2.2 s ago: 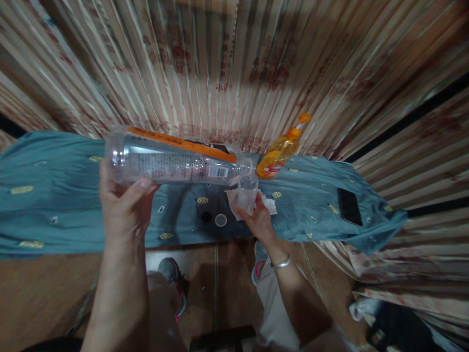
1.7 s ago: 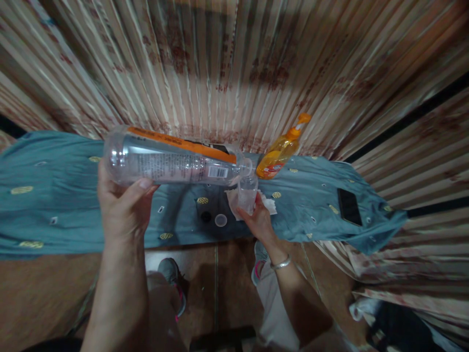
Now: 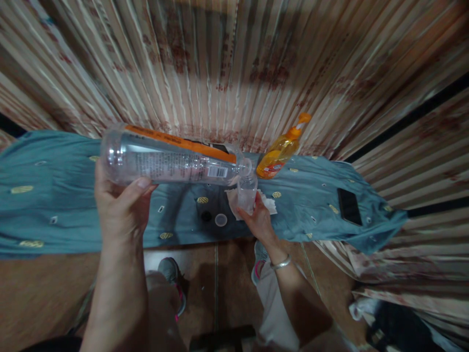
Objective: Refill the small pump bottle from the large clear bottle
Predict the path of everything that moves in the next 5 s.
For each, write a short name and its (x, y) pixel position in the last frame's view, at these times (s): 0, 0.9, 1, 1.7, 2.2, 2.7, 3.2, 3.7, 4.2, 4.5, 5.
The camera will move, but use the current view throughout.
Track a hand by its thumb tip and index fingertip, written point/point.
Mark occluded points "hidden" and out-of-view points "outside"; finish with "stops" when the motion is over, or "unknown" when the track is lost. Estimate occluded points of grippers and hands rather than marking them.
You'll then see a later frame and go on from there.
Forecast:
large clear bottle with orange label: (173, 158) (173, 158) (173, 158) (173, 159) (172, 158) (169, 160) (164, 160) stops
left hand: (156, 182)/(127, 165) (157, 179)/(129, 159) (158, 179)/(129, 159) (158, 180)/(127, 159) (157, 180)/(125, 160) (156, 180)/(123, 160) (149, 180)/(119, 162) (147, 182)/(117, 162) (146, 179)/(112, 157) stops

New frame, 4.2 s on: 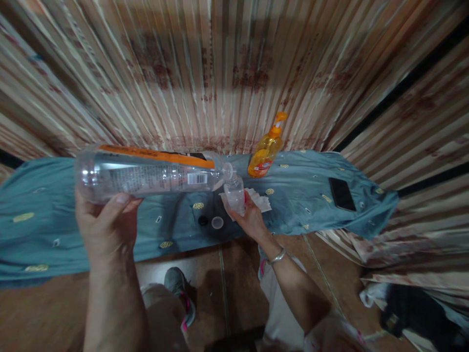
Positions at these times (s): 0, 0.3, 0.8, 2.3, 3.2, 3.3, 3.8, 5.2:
large clear bottle with orange label: (151, 173) (151, 172) (150, 172) (152, 173) (163, 173) (163, 172) (166, 174) (152, 174)
left hand: (138, 192)/(105, 176) (138, 193)/(106, 178) (138, 194)/(104, 178) (141, 192)/(101, 171) (149, 194)/(118, 180) (150, 194)/(119, 183) (153, 194)/(124, 182) (135, 195)/(82, 157)

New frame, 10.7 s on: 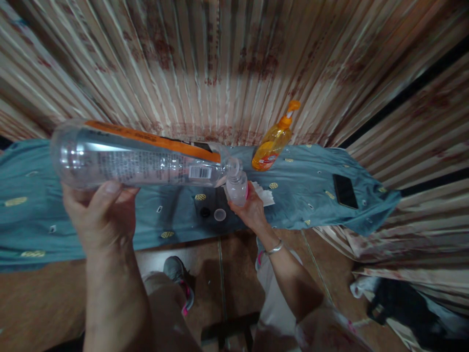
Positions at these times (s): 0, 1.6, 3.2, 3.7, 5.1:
left hand: (129, 182)/(53, 134) (129, 181)/(81, 138) unknown

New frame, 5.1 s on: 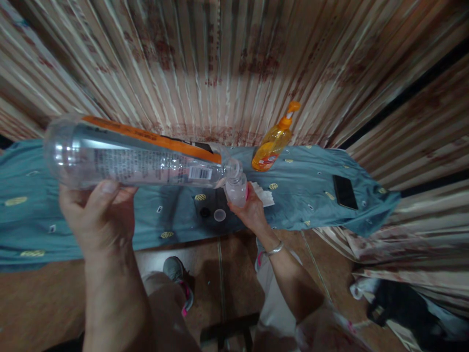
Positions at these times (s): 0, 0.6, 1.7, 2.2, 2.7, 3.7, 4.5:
left hand: (132, 178)/(49, 117) (130, 181)/(47, 121) (121, 183)/(34, 120) (122, 187)/(28, 122) (121, 178)/(66, 146) (123, 176)/(82, 154) (117, 178)/(57, 144)

